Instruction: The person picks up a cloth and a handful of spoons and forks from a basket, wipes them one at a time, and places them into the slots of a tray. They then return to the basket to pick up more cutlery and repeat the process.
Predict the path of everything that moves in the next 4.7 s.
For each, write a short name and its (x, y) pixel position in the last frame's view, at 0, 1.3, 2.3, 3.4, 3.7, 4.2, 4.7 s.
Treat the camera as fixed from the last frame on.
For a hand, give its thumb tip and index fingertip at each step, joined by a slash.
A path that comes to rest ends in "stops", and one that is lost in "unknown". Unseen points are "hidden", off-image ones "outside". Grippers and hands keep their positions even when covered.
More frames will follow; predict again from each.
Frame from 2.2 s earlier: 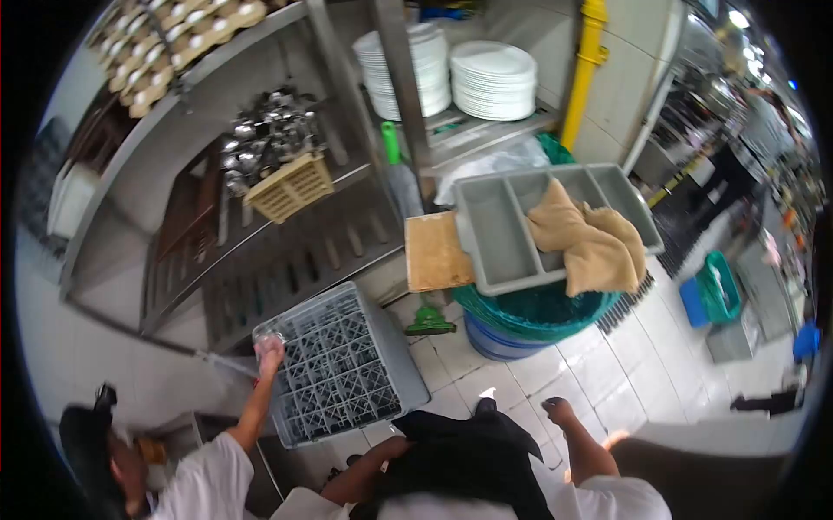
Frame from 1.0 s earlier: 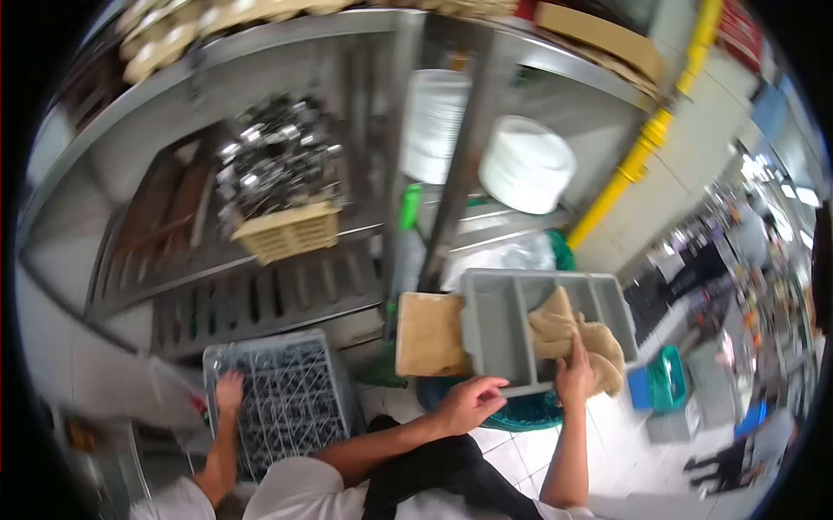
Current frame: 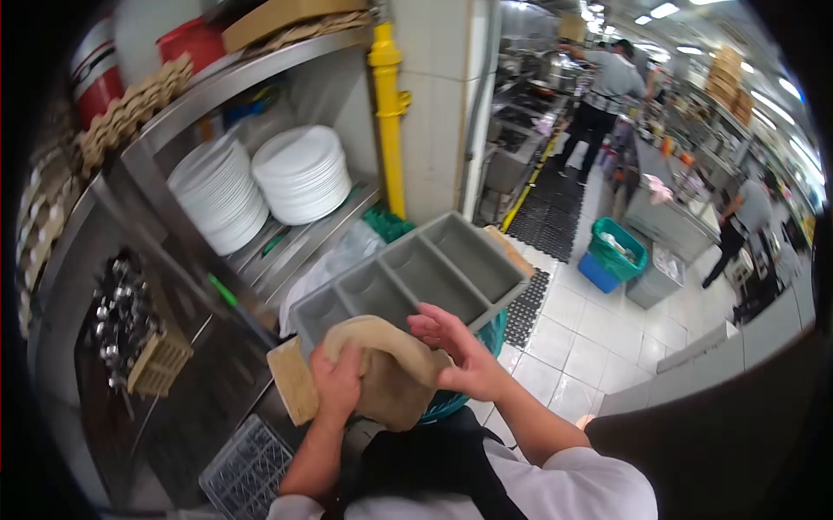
tan cloth: (384, 370) (403, 350) (386, 253) (396, 372) (407, 366) (380, 380) (382, 383)
left hand: (361, 342)/(365, 333) (369, 324)/(370, 286) (208, 213)/(209, 203) (127, 364)/(111, 367) (125, 359)/(104, 358) (129, 366)/(124, 369) (130, 362)/(132, 356)
right hand: (430, 381)/(422, 312) (410, 313)/(395, 314) (553, 189)/(542, 202) (369, 356)/(358, 344) (358, 366)/(357, 350) (316, 382)/(325, 358) (326, 397)/(329, 364)

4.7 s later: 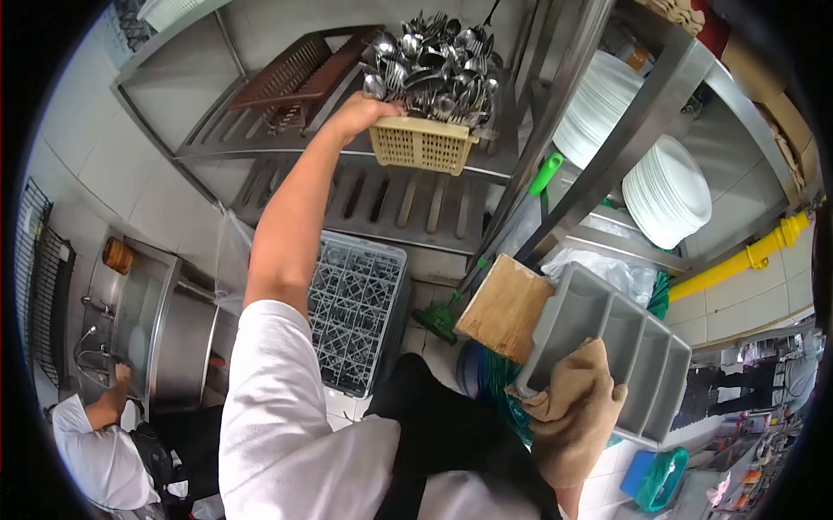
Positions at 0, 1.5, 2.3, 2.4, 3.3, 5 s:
tan cloth: (575, 413) (591, 414) (566, 402) (564, 408) (545, 397) (594, 518)
bunch of spoons and forks: (376, 86) (327, 65) (524, 323) (529, 332) (455, 321) (576, 485)
small steel spoon: hidden hidden hidden hidden (466, 282) (609, 452)
left hand: (401, 112)/(403, 109) (315, 39)/(329, 52) (538, 308)/(547, 329) (537, 325)/(546, 339) (468, 306)/(481, 314) (579, 500)/(576, 500)
right hand: (562, 391)/(593, 375) (617, 382)/(616, 382) (536, 372)/(562, 362) (531, 379)/(557, 369) (522, 381)/(537, 384) (583, 509)/(598, 503)

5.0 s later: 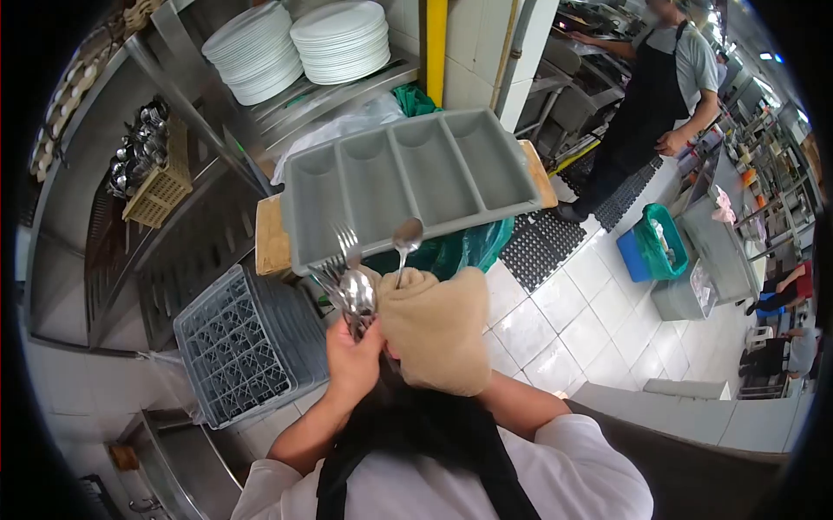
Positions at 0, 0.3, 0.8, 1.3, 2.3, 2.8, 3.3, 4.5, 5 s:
tan cloth: (436, 328) (490, 318) (452, 308) (490, 265) (396, 330) (366, 297) (406, 330) (418, 296) (407, 314)
bunch of spoons and forks: (354, 305) (370, 330) (373, 329) (387, 331) (317, 340) (323, 366) (338, 351) (357, 335) (344, 326)
small steel spoon: (405, 250) (485, 234) (480, 184) stops
steel fork: (351, 257) (376, 267) (418, 284) (424, 293) (425, 224) (329, 215) stops
large steel spoon: hidden hidden hidden hidden hidden (359, 330) (386, 320) hidden (390, 226)
left hand: (387, 319)/(388, 322) (394, 340)/(396, 341) (399, 344)/(406, 343) (408, 350)/(406, 358) (333, 335)/(345, 337) (338, 372)/(349, 356) (352, 352)/(365, 356) (387, 348)/(390, 346) (369, 335)/(373, 336)
right hand: (407, 326)/(400, 306) (460, 306)/(462, 292) (431, 323)/(437, 302) (458, 265)/(461, 254) (385, 355)/(383, 330) (347, 325)/(340, 305) (372, 335)/(367, 320) (376, 327)/(380, 301) (377, 335)/(383, 301)

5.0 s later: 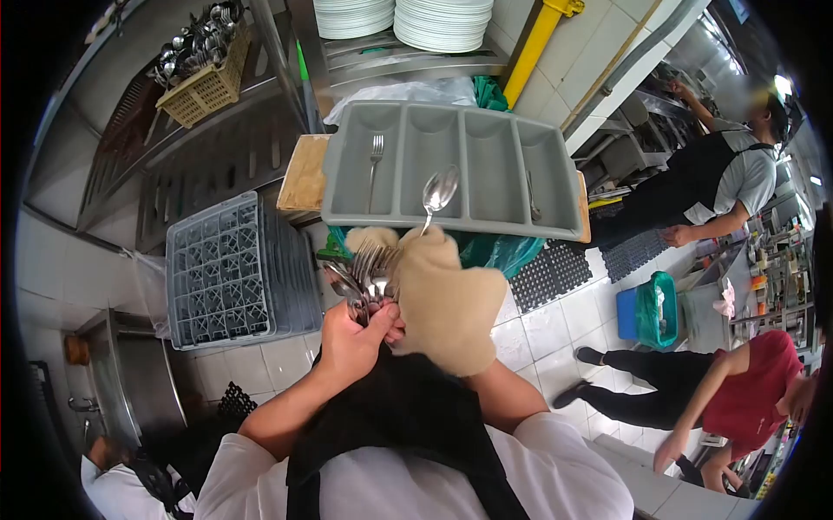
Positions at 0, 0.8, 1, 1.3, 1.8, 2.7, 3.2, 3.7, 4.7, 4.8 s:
tan cloth: (442, 299) (393, 288) (366, 294) (355, 292) (339, 262) (422, 262) (410, 308) (378, 283) (349, 289) (346, 273)
bunch of spoons and forks: (368, 290) (322, 268) (315, 255) (290, 254) (274, 255) (351, 285) (321, 294) (323, 296) (290, 276) (287, 275)
large steel spoon: (435, 205) (428, 169) stops
steel fork: hidden hidden hidden hidden (382, 273) (423, 279) (404, 222) (375, 174) stops
left hand: (393, 308)/(394, 309) (330, 283)/(349, 279) (320, 282)/(331, 281) (297, 277)/(302, 281) (278, 285)/(281, 289) (367, 311)/(368, 315) (347, 299)/(353, 308) (338, 299)/(349, 300) (305, 290)/(313, 293) (302, 292)/(311, 296)
right hand: (405, 311)/(423, 278) (366, 284)/(384, 246) (336, 303)/(348, 263) (314, 288)/(327, 278) (317, 240)/(359, 217) (398, 245)/(409, 236) (369, 308)/(377, 289) (342, 301)/(347, 276) (326, 303)/(333, 274) (326, 285)/(333, 256)

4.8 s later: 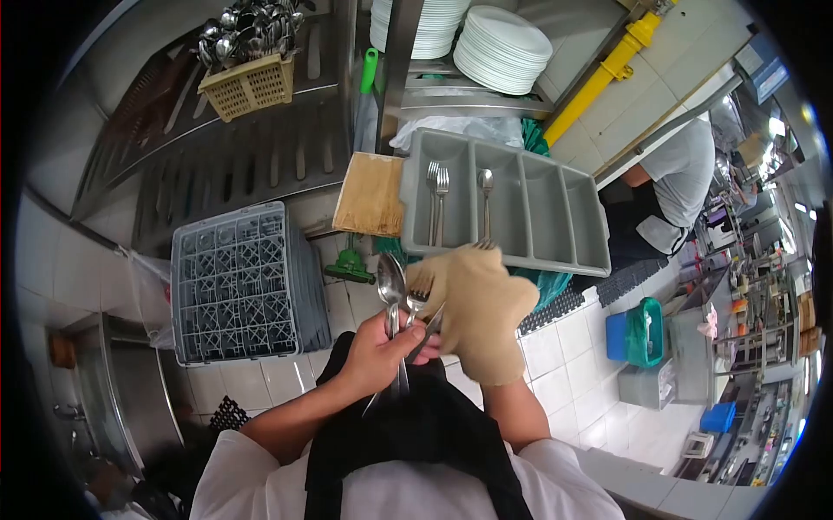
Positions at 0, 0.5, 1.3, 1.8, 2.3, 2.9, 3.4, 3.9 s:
tan cloth: (476, 309) (442, 330) (436, 335) (462, 319) (529, 306) (521, 346) (586, 317) (598, 305)
bunch of spoons and forks: (397, 308) (370, 304) (356, 307) (384, 302) (401, 293) (471, 296) (481, 316) (451, 304)
steel fork: (442, 305) (453, 229) (441, 206) stops
small steel spoon: hidden hidden hidden hidden (449, 288) (530, 283) (600, 258) hidden
left hand: (420, 325)/(422, 329) (395, 316)/(394, 320) (380, 334)/(380, 306) (403, 325)/(402, 324) (423, 319)/(422, 318) (484, 328)/(479, 327) (483, 330)/(485, 335) (458, 321)/(458, 326)
right hand: (452, 320)/(464, 293) (418, 306)/(426, 286) (414, 311)/(420, 294) (428, 304)/(437, 298) (475, 324)/(484, 292) (511, 316)/(515, 317) (588, 304)/(587, 301) (573, 319)/(581, 294)

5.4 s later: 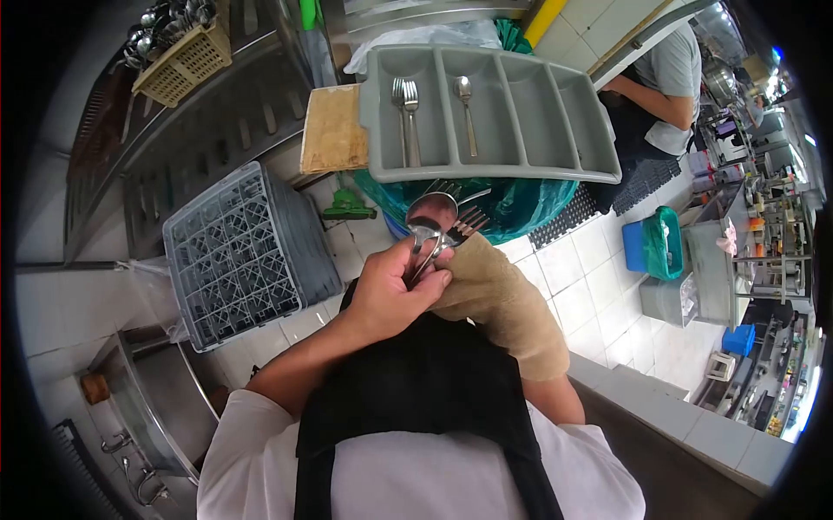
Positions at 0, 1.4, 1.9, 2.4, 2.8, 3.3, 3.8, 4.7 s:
tan cloth: (501, 299) (539, 236) (455, 253) (499, 236) (477, 235) (437, 281) (429, 246) (433, 253)
bunch of spoons and forks: (432, 237) (318, 247) (374, 215) (366, 237) (403, 242) (353, 233) (359, 235) (360, 237)
steel fork: hidden hidden hidden (397, 229) (440, 223) (433, 175) (366, 141) (366, 141)
left hand: (445, 275)/(444, 259) (321, 260)/(334, 260) (394, 248)/(395, 252) (385, 263)/(384, 266) (413, 274)/(414, 274) (378, 264)/(378, 267) (369, 269)/(383, 264) (366, 272)/(378, 273)
right hand: (463, 303)/(464, 275) (505, 263)/(496, 250) (440, 231)/(446, 222) (462, 201)/(459, 190) (425, 230)/(429, 198) (402, 279)/(396, 252) (378, 239)/(388, 229) (411, 237)/(403, 203)

